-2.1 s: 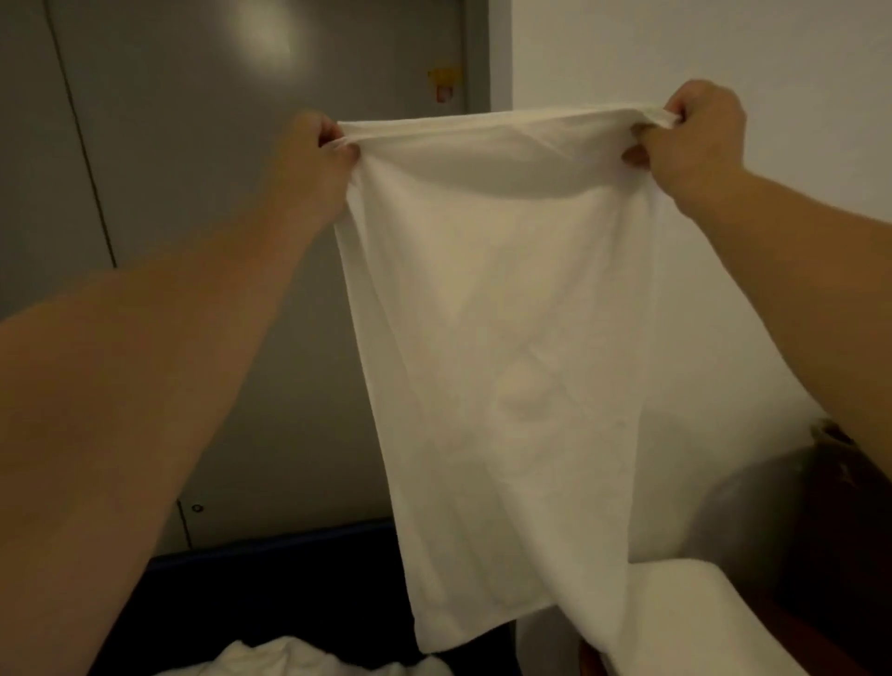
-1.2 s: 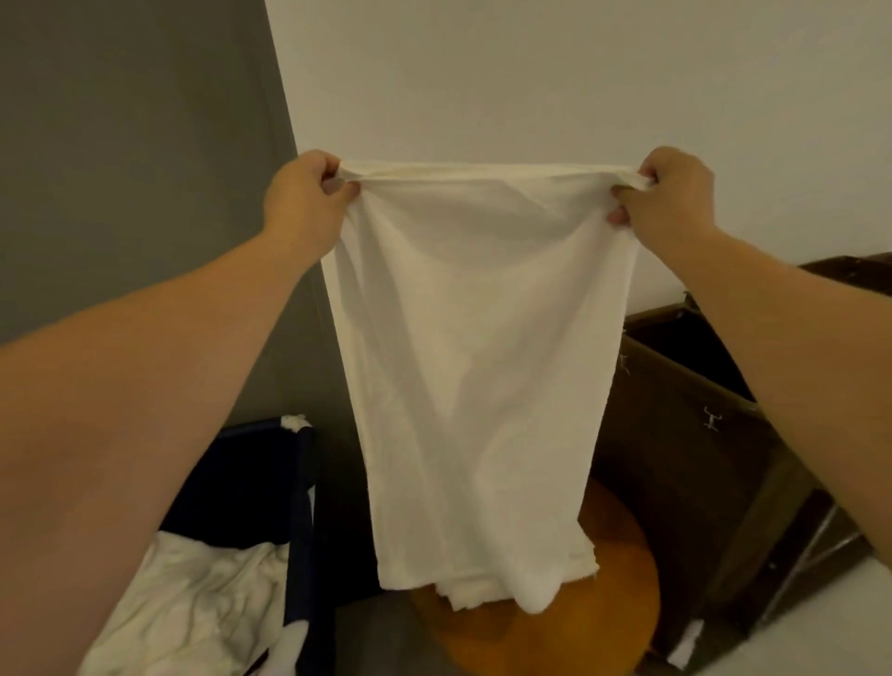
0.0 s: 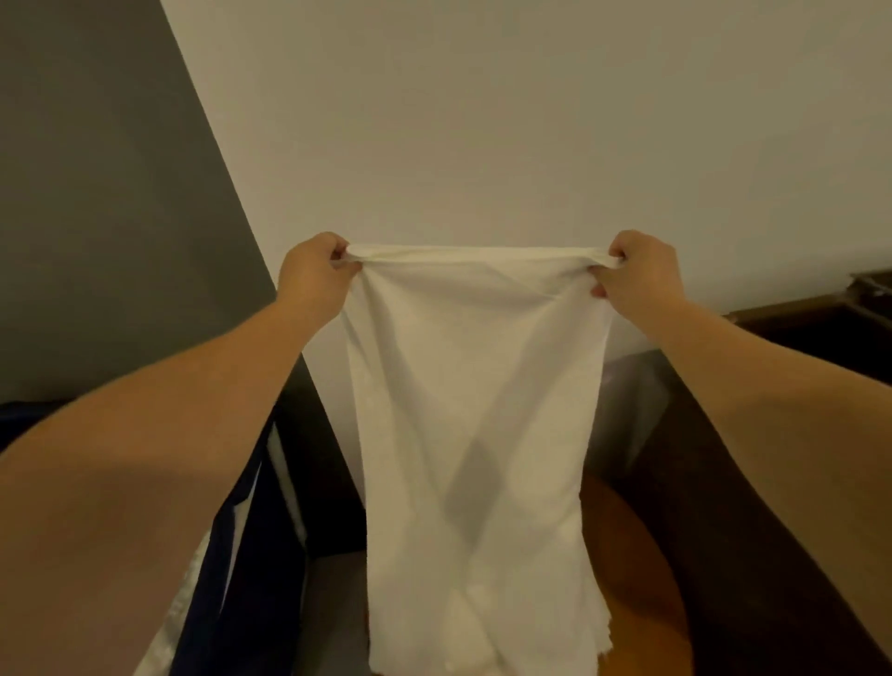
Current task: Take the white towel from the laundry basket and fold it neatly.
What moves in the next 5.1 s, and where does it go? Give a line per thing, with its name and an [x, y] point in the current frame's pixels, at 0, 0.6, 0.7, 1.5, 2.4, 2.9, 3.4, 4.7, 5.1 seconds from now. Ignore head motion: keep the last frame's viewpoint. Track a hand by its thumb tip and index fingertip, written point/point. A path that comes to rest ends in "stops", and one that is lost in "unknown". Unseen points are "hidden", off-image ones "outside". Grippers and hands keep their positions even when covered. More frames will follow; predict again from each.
white towel: [477, 453] [492, 546] [492, 550] [487, 555] [494, 583] [489, 531] stops
left hand: [353, 254]/[349, 252] [398, 471]/[400, 468] [401, 507]/[403, 504] [479, 563]/[466, 533] [461, 490]/[450, 463] [424, 581]/[415, 561] outside outside outside
right hand: [603, 264]/[607, 269] [601, 486]/[605, 490] [607, 518]/[612, 527] [534, 557]/[533, 535] [501, 489]/[521, 462] [492, 565]/[503, 549] [354, 603]/[340, 595] [6, 630]/[9, 642] [33, 601]/[39, 606]

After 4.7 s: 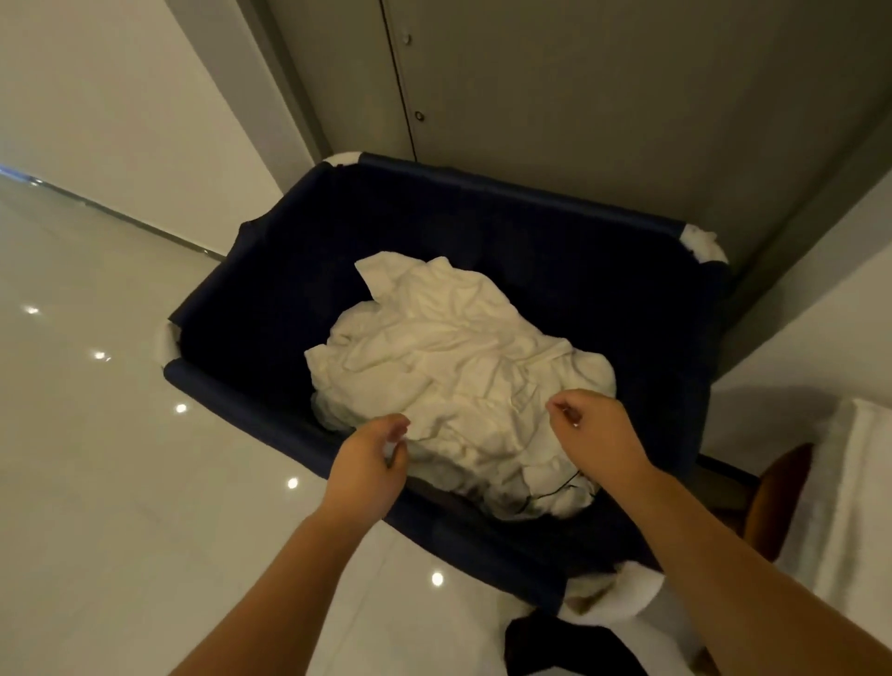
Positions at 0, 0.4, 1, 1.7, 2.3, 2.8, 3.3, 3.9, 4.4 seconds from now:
white towel: [446, 362] [446, 362] [446, 362] [435, 358] [400, 300] [416, 243] [420, 228] [396, 221] [417, 235]
left hand: [399, 447]/[407, 424] [396, 376]/[402, 361] [404, 383]/[414, 365] [413, 360]/[415, 364] [410, 211]/[420, 216] [401, 91]/[405, 98] [279, 134]/[303, 142] [282, 37]/[281, 79] [402, 96]/[393, 90]
right hand: [551, 408]/[548, 418] [514, 375]/[512, 379] [473, 402]/[473, 403] [475, 403]/[475, 405] [402, 259]/[434, 233] [479, 120]/[478, 143] [582, 64]/[564, 61] [534, 66]/[563, 104] [443, 90]/[437, 101]

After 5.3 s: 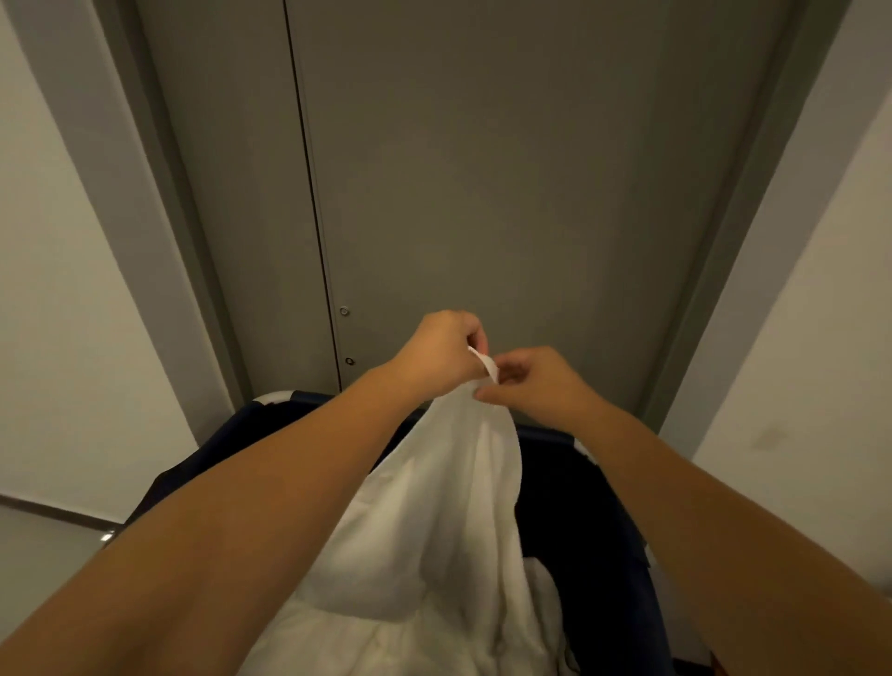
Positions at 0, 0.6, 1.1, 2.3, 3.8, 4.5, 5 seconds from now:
white towel: [439, 516] [493, 488] [549, 483] [501, 500] [488, 494] [461, 508] [430, 502]
left hand: [490, 369]/[482, 358] [502, 407]/[492, 374] [479, 431]/[469, 454] [522, 353]/[520, 361] [448, 399]/[442, 402] [387, 354]/[387, 354] [433, 354]/[436, 354]
right hand: [478, 396]/[478, 382] [566, 301]/[553, 303] [661, 295]/[656, 302] [540, 338]/[539, 352] [535, 318]/[538, 331] [570, 332]/[577, 320] [446, 374]/[444, 376]

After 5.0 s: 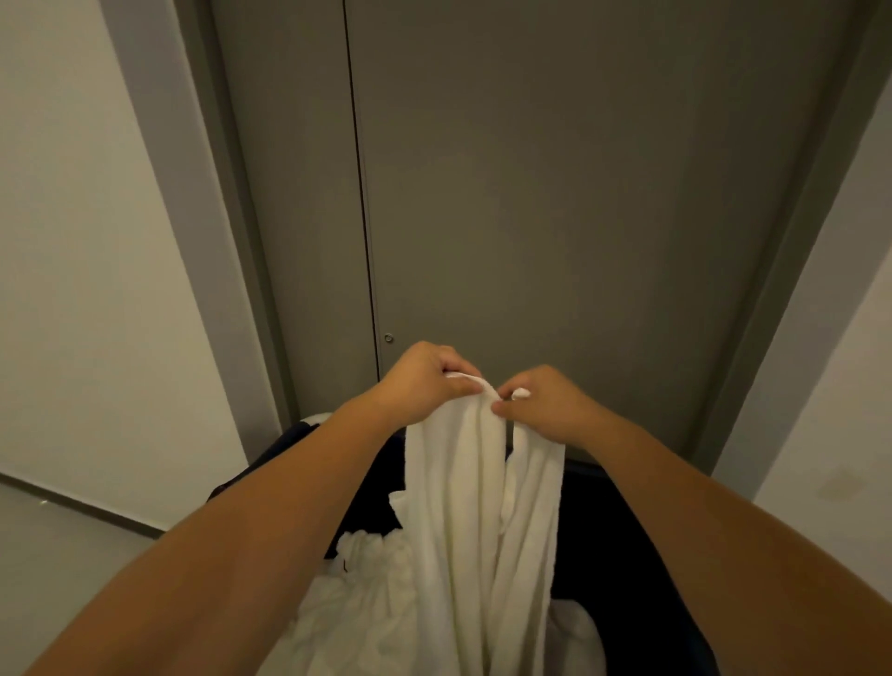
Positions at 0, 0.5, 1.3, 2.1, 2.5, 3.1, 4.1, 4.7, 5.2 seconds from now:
white towel: [477, 530] [500, 504] [475, 515] [494, 540] [485, 545] [480, 552] [429, 410] [366, 394] [394, 414]
left hand: [482, 384]/[484, 384] [376, 424]/[368, 420] [450, 405]/[446, 397] [447, 386]/[430, 412] [477, 398]/[459, 424] [483, 406]/[491, 427] [384, 179]/[406, 195] [348, 144]/[373, 156] [318, 167]/[337, 180]
right hand: [493, 404]/[491, 406] [633, 325]/[638, 335] [509, 380]/[509, 391] [545, 356]/[549, 375] [515, 403]/[518, 415] [480, 410]/[482, 426] [457, 370]/[456, 370] [404, 462]/[402, 465] [483, 411]/[487, 421]

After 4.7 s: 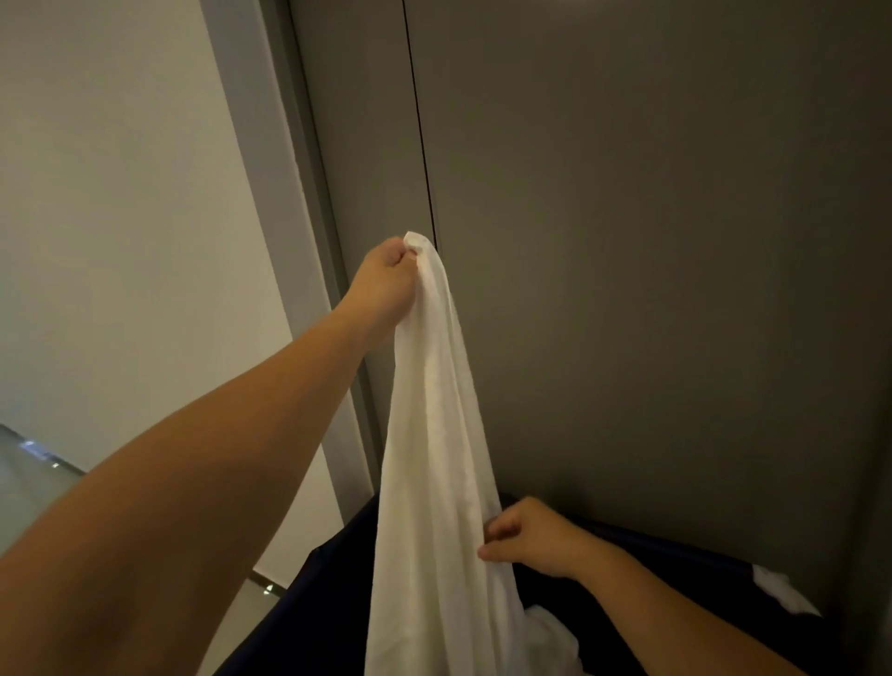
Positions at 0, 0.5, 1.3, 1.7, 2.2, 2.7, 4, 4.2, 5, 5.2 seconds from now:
white towel: [435, 481] [466, 499] [549, 557] [563, 556] [574, 557] [586, 567] [579, 604] [554, 614] [579, 575] [593, 543]
left hand: [413, 249]/[434, 257] [389, 270]/[406, 277] [546, 395]/[533, 369] [547, 478]/[536, 467] [576, 488]/[575, 472] [577, 490]/[579, 487] [555, 449]/[552, 465] [561, 456]/[557, 468] [517, 514]/[513, 522] [520, 525]/[495, 537]
right hand: [477, 551]/[476, 554] [564, 493]/[569, 506] [562, 365]/[569, 370] [580, 329]/[587, 336] [583, 326]/[587, 331] [611, 350]/[606, 351] [599, 429]/[591, 395] [562, 489]/[550, 433] [570, 384]/[578, 385] [591, 345]/[606, 346]

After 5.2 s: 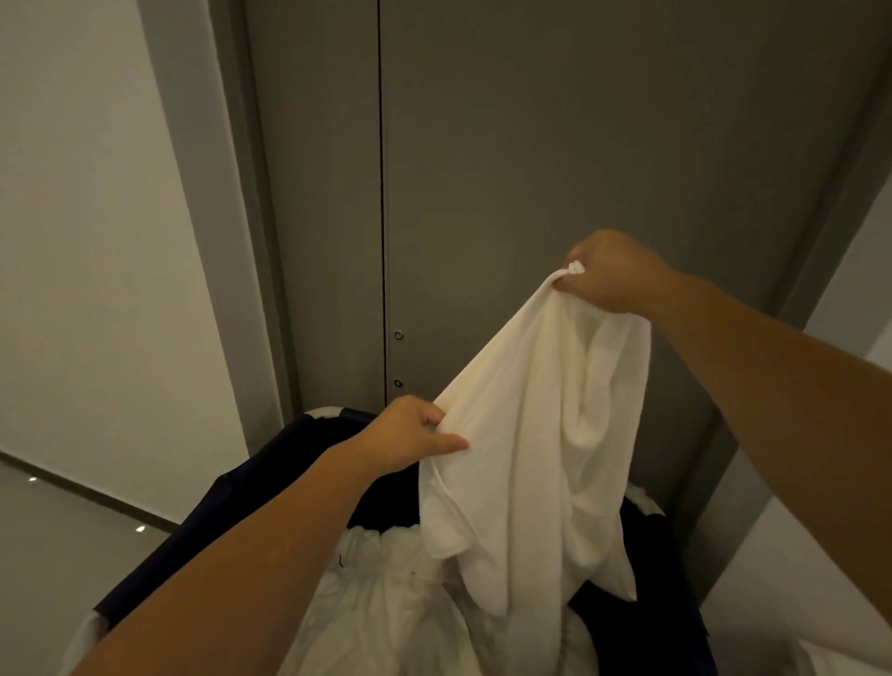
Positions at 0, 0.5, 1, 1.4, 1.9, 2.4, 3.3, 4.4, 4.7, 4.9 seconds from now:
white towel: [534, 453] [522, 445] [515, 468] [515, 461] [512, 456] [513, 470] [480, 555] [491, 571] [506, 551] [517, 525]
left hand: [467, 439]/[441, 451] [429, 459]/[426, 457] [387, 465]/[364, 482] [366, 469]/[342, 489] [376, 465]/[383, 459] [360, 426]/[340, 438] [392, 405]/[385, 425] [498, 428]/[504, 436] [499, 415]/[505, 428] [457, 445]/[465, 428]
right hand: [555, 274]/[566, 278] [591, 261]/[599, 266] [583, 276]/[592, 283] [581, 276]/[593, 281] [583, 273]/[595, 277] [584, 283]/[597, 289] [569, 382]/[588, 378] [510, 463]/[516, 429] [536, 430]/[533, 420] [558, 396]/[558, 388]

